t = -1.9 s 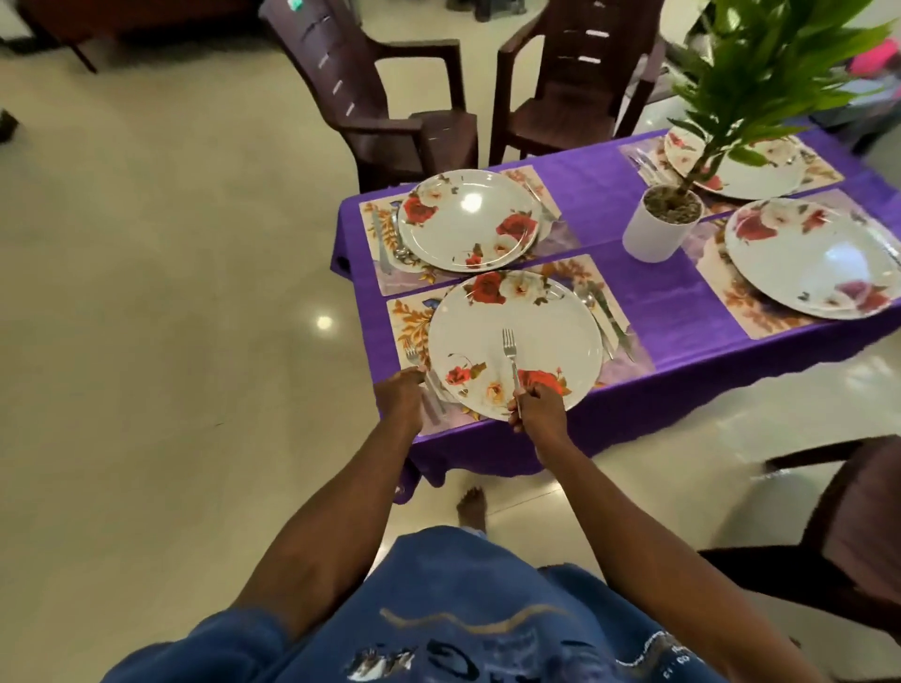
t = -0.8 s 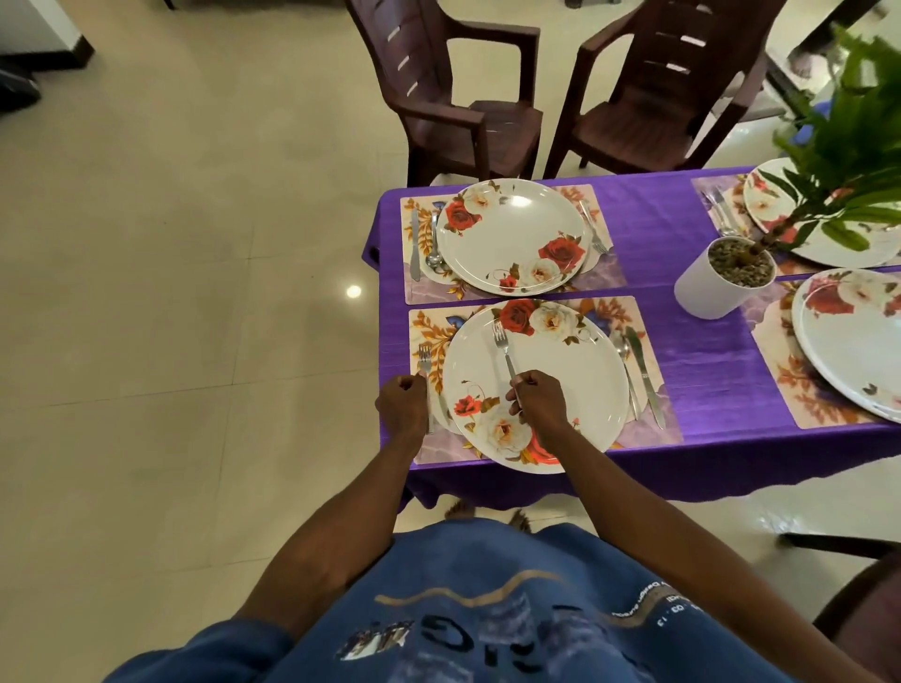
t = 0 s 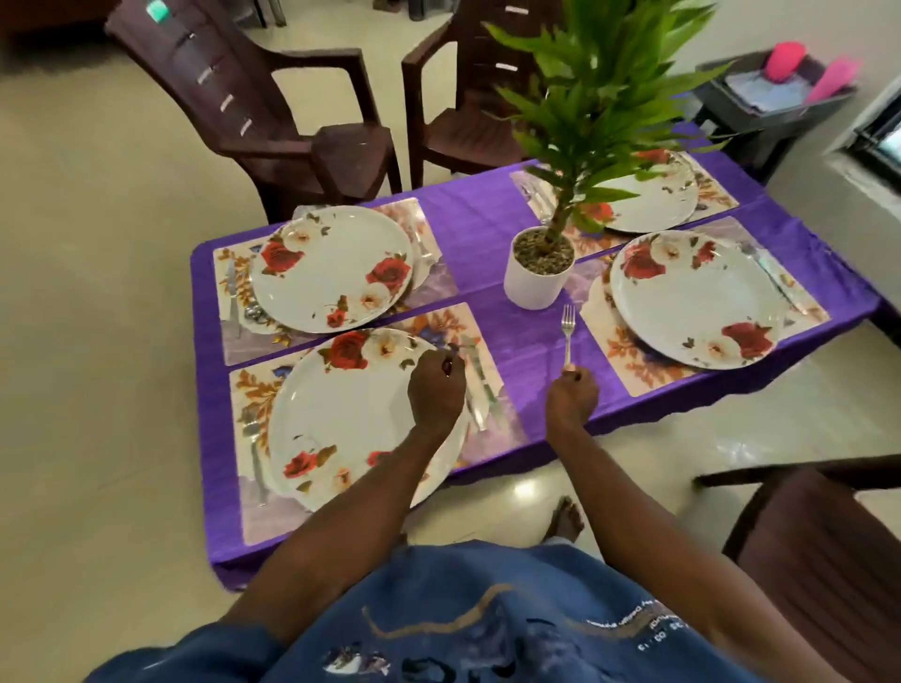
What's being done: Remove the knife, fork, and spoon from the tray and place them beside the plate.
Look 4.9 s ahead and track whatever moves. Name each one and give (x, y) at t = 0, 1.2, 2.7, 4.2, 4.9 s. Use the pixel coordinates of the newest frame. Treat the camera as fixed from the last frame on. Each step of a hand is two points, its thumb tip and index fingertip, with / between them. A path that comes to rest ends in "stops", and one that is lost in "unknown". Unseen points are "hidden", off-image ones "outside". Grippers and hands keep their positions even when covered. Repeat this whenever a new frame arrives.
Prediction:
silver fork: (567, 337) (617, 324) (625, 328) (679, 287) hidden
left hand: (452, 359)/(455, 369) (567, 362)/(568, 375) (582, 352)/(579, 367) (878, 277)/(873, 275) outside
right hand: (574, 372)/(563, 374) (627, 353)/(629, 352) (645, 351)/(642, 357) outside outside

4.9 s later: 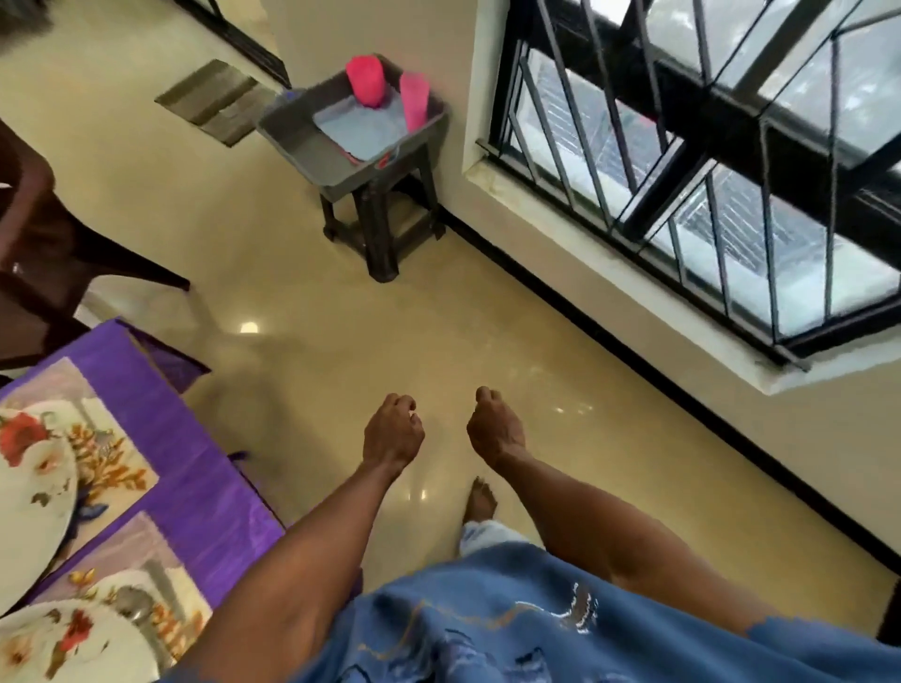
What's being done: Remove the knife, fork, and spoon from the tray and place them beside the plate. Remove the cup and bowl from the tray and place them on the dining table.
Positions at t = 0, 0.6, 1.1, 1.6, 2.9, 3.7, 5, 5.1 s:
pink plastic cup (top of stack): (414, 101) (414, 101) (414, 101) (414, 101) (414, 101) (403, 87) (98, 152) (50, 177)
left hand: (410, 413)/(411, 408) (363, 300)/(366, 297) (279, 190)/(284, 190) (249, 86)/(254, 88) (355, 67)/(359, 67) (357, 84)/(363, 85) (41, 112)/(83, 150) outside/(22, 176)
right hand: (485, 411)/(480, 402) (441, 282)/(437, 277) (332, 162)/(330, 160) (305, 70)/(308, 70) (389, 80)/(410, 110) (381, 81)/(391, 92) (94, 141)/(114, 168) (52, 167)/(73, 194)

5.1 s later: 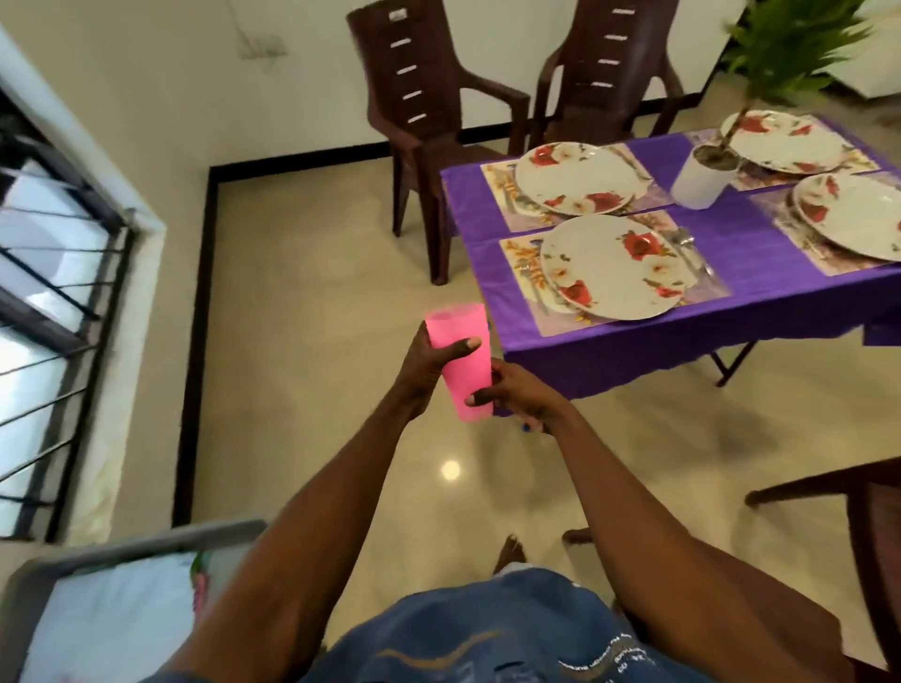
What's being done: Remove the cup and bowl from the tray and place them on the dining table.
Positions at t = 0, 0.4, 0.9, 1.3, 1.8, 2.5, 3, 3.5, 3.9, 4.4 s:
pink plastic cup (top of stack): (462, 359) (572, 296) (613, 241) (631, 209) (680, 181) (650, 200) (640, 214) (641, 219) (656, 216) (742, 209)
pink plastic cup: hidden hidden hidden hidden hidden (677, 186) (657, 191) stops
left hand: (479, 347)/(467, 321) (584, 275)/(577, 262) (622, 218)/(622, 213) (649, 198)/(628, 189) (711, 161)/(670, 162) (687, 184)/(630, 184) (676, 196)/(615, 197) (678, 203)/(618, 201) (692, 199)/(633, 196) (765, 190)/(725, 190)
right hand: (468, 405)/(461, 373) (571, 317)/(562, 292) (599, 253)/(598, 248) (615, 243)/(649, 217) (681, 209)/(696, 193) (679, 194)/(697, 172) (659, 198)/(674, 175) (658, 203)/(672, 179) (676, 208)/(691, 192) (758, 219)/(752, 208)

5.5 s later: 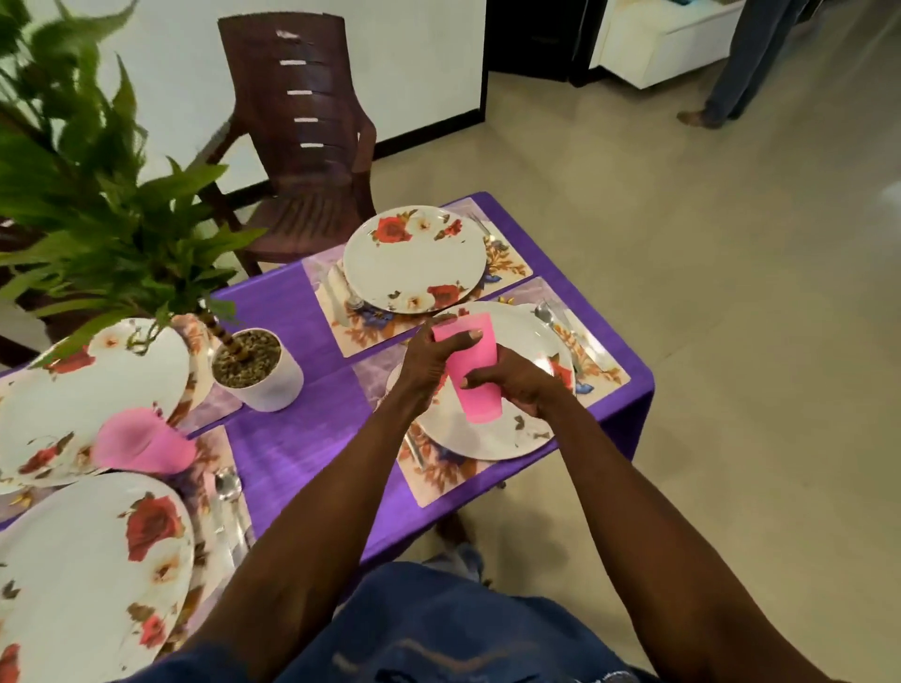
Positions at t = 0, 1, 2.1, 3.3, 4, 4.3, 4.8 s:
pink plastic cup (top of stack): (470, 365) (469, 252) (489, 301) (567, 306) (678, 235) (689, 203) (604, 131)
pink plastic cup: hidden (531, 257) (510, 267) stops
left hand: (480, 336)/(464, 320) (475, 228)/(427, 246) (510, 278)/(450, 290) (582, 286)/(533, 284) (693, 203)/(649, 222) (689, 171)/(667, 189) (601, 105)/(586, 118)
right hand: (460, 386)/(459, 357) (524, 273)/(540, 244) (510, 287)/(513, 260) (571, 282)/(572, 289) (688, 212)/(666, 236) (695, 177)/(667, 214) (613, 136)/(593, 151)

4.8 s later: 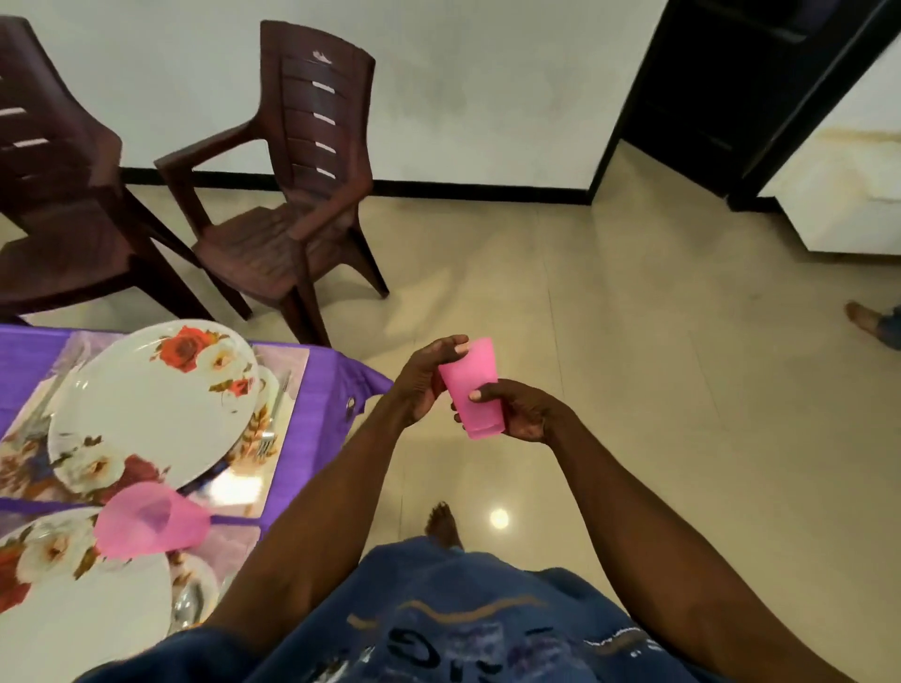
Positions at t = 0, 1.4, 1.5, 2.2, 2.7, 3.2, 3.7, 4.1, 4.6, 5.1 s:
pink plastic cup (top of stack): (473, 384) (190, 272) (168, 288) outside outside (60, 411) (54, 400) (55, 394) outside outside
left hand: (468, 353)/(469, 346) (160, 239)/(145, 280) (128, 261)/(115, 296) outside outside (11, 380)/(59, 440) outside/(47, 434) (3, 364)/(37, 431) outside outside
right hand: (469, 403)/(459, 395) (219, 274)/(193, 287) (188, 279)/(170, 302) (64, 391)/outside outside outside (3, 439)/outside outside outside outside

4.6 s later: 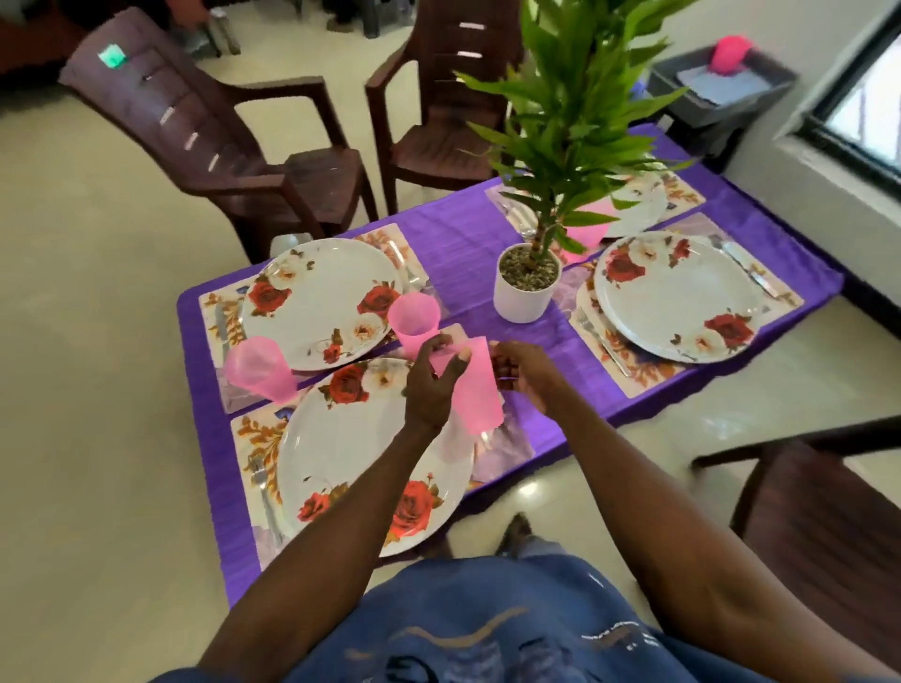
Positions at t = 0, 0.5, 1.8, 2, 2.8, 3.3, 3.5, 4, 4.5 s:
pink plastic cup (top of stack): (470, 383) (605, 350) (717, 183) (705, 184) (695, 200) stops
left hand: (466, 352)/(454, 341) (639, 324)/(606, 310) (666, 244)/(677, 242) (672, 238)/(674, 239) (701, 241)/(702, 246) (728, 254)/(723, 261) (755, 247)/(751, 254) (824, 203)/(815, 207) (882, 209)/(871, 216)
right hand: (491, 348)/(488, 356) (610, 369)/(597, 340) (711, 198)/(730, 175) (703, 197)/(712, 176) (718, 227)/(722, 207) (761, 240)/(755, 248) (783, 234)/(776, 243) (858, 188)/(850, 197) outside

